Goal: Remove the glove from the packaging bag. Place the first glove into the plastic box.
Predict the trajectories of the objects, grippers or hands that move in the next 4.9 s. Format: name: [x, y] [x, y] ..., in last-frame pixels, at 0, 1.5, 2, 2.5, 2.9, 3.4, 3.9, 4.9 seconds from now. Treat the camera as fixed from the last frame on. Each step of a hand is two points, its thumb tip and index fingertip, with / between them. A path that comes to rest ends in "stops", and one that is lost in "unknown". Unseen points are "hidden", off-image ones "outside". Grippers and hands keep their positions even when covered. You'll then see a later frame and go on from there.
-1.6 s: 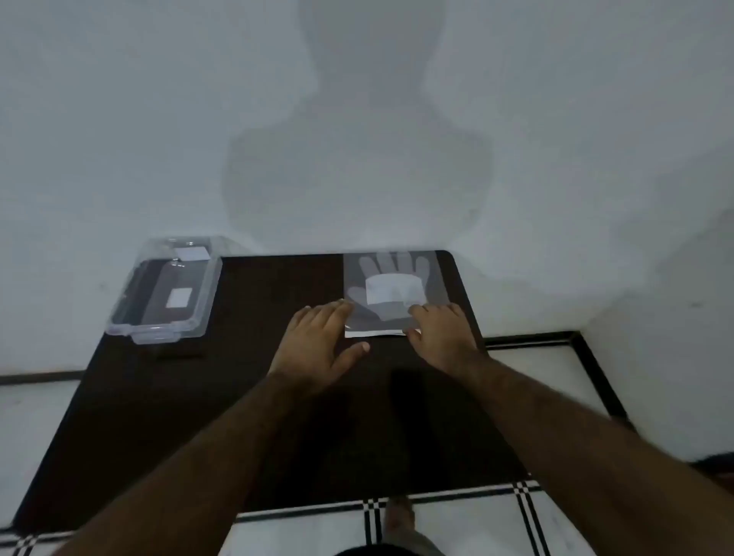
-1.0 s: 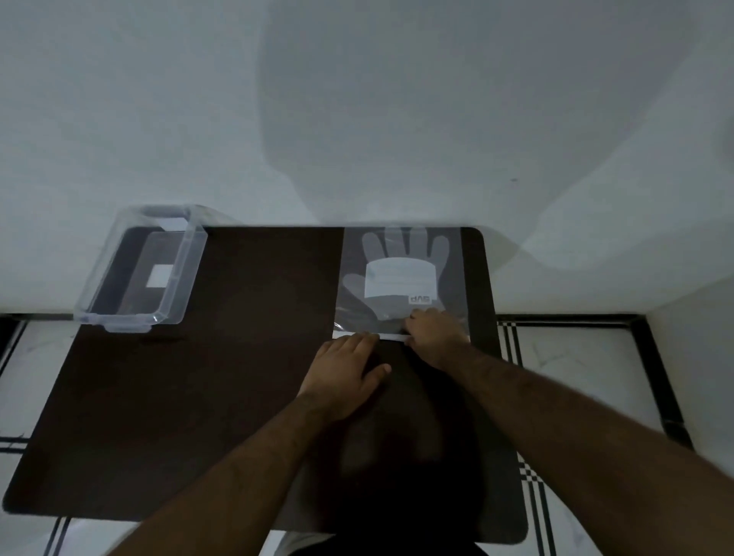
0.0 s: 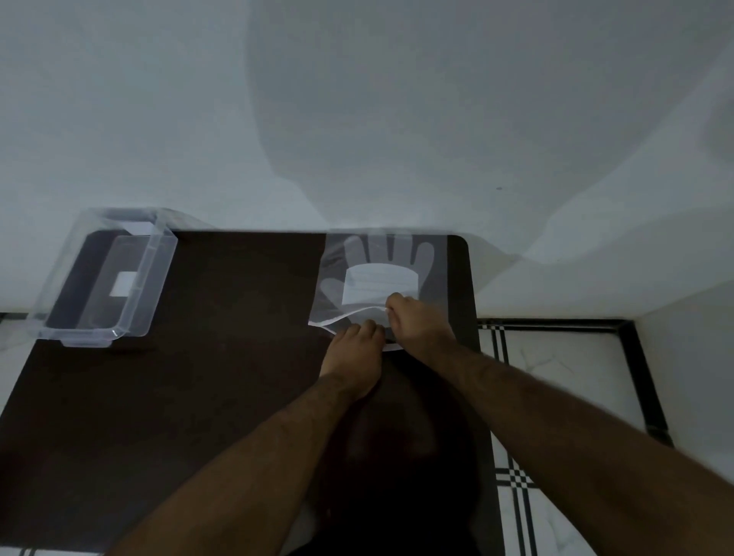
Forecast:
clear disposable plastic glove: [377, 285] [370, 285] [363, 300] [360, 347] [352, 384] [343, 408] [333, 420] [338, 431]
left hand: [380, 345]/[381, 332] [373, 340]/[372, 334] [366, 352]/[368, 347] [360, 400]/[364, 397] [339, 450]/[340, 445] [329, 478]/[332, 468] [319, 515]/[317, 494] [235, 525]/[246, 501]
right hand: [387, 308]/[390, 312] [373, 309]/[383, 305] [378, 323]/[382, 292] [380, 327]/[383, 291] [381, 329]/[378, 297] [364, 353]/[369, 332] [326, 461]/[320, 416] [277, 512]/[293, 504]

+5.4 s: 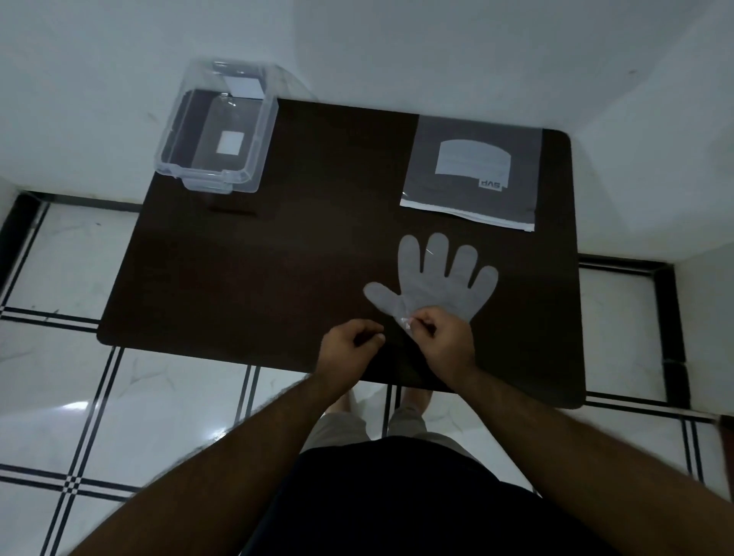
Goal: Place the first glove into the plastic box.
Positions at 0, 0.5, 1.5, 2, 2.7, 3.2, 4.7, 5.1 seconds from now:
clear disposable plastic glove: [436, 292] [443, 287] [441, 288] [439, 292] [451, 285] [489, 274] [516, 214] [461, 180]
clear disposable plastic glove: hidden hidden hidden [430, 319] [415, 303] [428, 300] [425, 310] [425, 310]
left hand: [379, 337]/[380, 327] [414, 318]/[405, 309] [412, 350]/[423, 329] [416, 340]/[428, 317] [434, 346]/[451, 316] [436, 345]/[453, 315] [527, 171]/[540, 133] [448, 87]/[434, 96]
right hand: [411, 322]/[412, 321] [418, 323]/[423, 314] [435, 316]/[433, 306] [451, 311]/[451, 301] [485, 288]/[486, 275] [515, 258]/[521, 245] [549, 131]/[551, 122] [491, 150]/[493, 149]

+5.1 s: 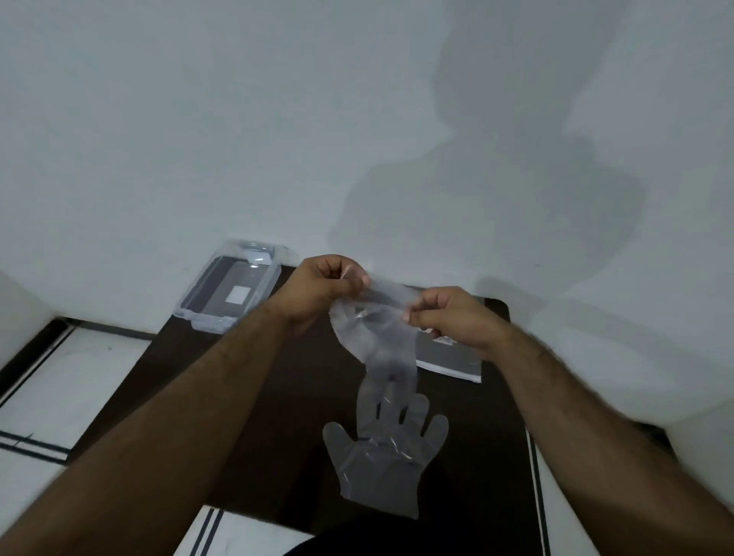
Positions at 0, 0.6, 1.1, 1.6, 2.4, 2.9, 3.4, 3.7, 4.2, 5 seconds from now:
clear disposable plastic glove: [382, 338] [285, 289] [229, 250] [214, 212] [232, 272] [237, 281] [232, 283] [239, 287] stops
left hand: [366, 281]/[362, 284] [249, 240]/[247, 242] [206, 218]/[204, 216] [185, 199]/[181, 200] [205, 286]/[206, 289] [212, 309]/[219, 311] [199, 279]/[209, 287] [232, 273]/[251, 270] [243, 277]/[255, 266] [210, 288]/[217, 284]
right hand: [404, 319]/[407, 318] [307, 246]/[305, 248] [252, 216]/[249, 218] [235, 209]/[230, 210] [239, 287]/[240, 289] [239, 301]/[251, 301] [230, 317]/[236, 311] [226, 317]/[234, 314] [226, 315]/[237, 315] [246, 302]/[250, 290]

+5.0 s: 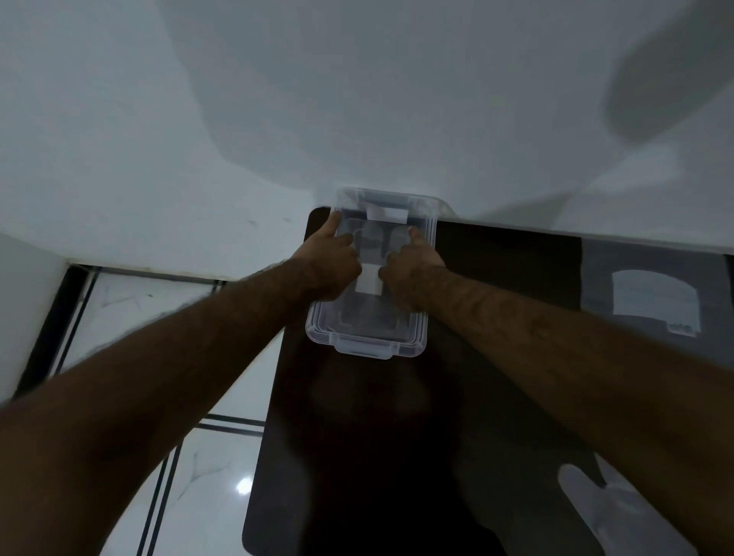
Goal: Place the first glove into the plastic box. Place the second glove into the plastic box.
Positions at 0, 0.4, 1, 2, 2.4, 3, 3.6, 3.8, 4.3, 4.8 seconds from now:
clear disposable plastic glove: [619, 514] [619, 514] [619, 514] [633, 532] outside [688, 470] [429, 313] [385, 277] [377, 180] [379, 207]
left hand: [337, 281]/[341, 271] [337, 296]/[342, 295] [500, 469]/[493, 452] outside outside [645, 447]/[648, 426] [370, 268]/[378, 245] [318, 227]/[331, 205] [307, 123]/[312, 108] [334, 249]/[347, 240]
right hand: [399, 301]/[391, 275] [401, 327]/[390, 311] [563, 469]/[537, 433] outside outside outside [495, 278]/[489, 254] [445, 224]/[430, 210] [434, 139]/[433, 141] [405, 259]/[405, 258]

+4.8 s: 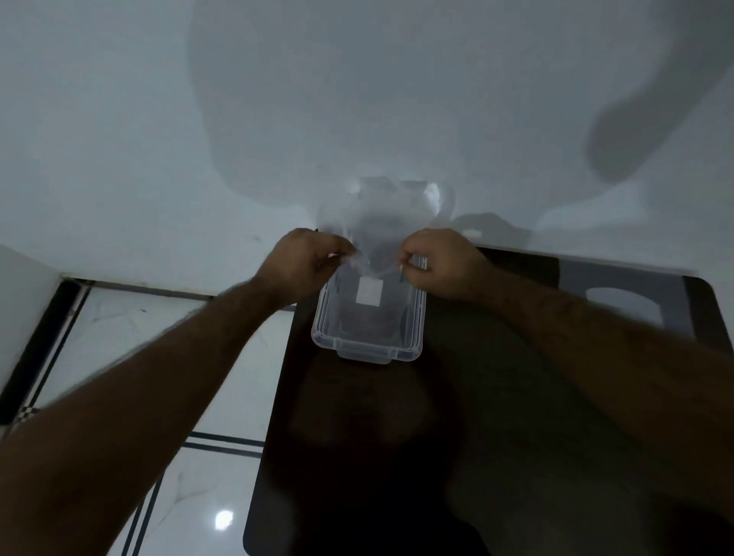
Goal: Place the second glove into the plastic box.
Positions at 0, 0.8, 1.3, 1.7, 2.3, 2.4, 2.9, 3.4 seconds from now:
clear disposable plastic glove: [382, 224] [373, 279] [374, 285] [372, 283] [371, 286] stops
left hand: [342, 258]/[354, 251] [341, 303]/[346, 305] [344, 328]/[347, 326] [357, 315]/[354, 310] [349, 312]/[338, 308] [351, 311]/[340, 307] [342, 317]/[335, 311] [337, 328]/[332, 323]
right hand: [405, 268]/[405, 268] [396, 320]/[399, 319] [398, 335]/[390, 334] [391, 322]/[378, 304] [384, 297]/[371, 273] [384, 297]/[371, 271] [375, 281]/[365, 261] [396, 318]/[396, 316]

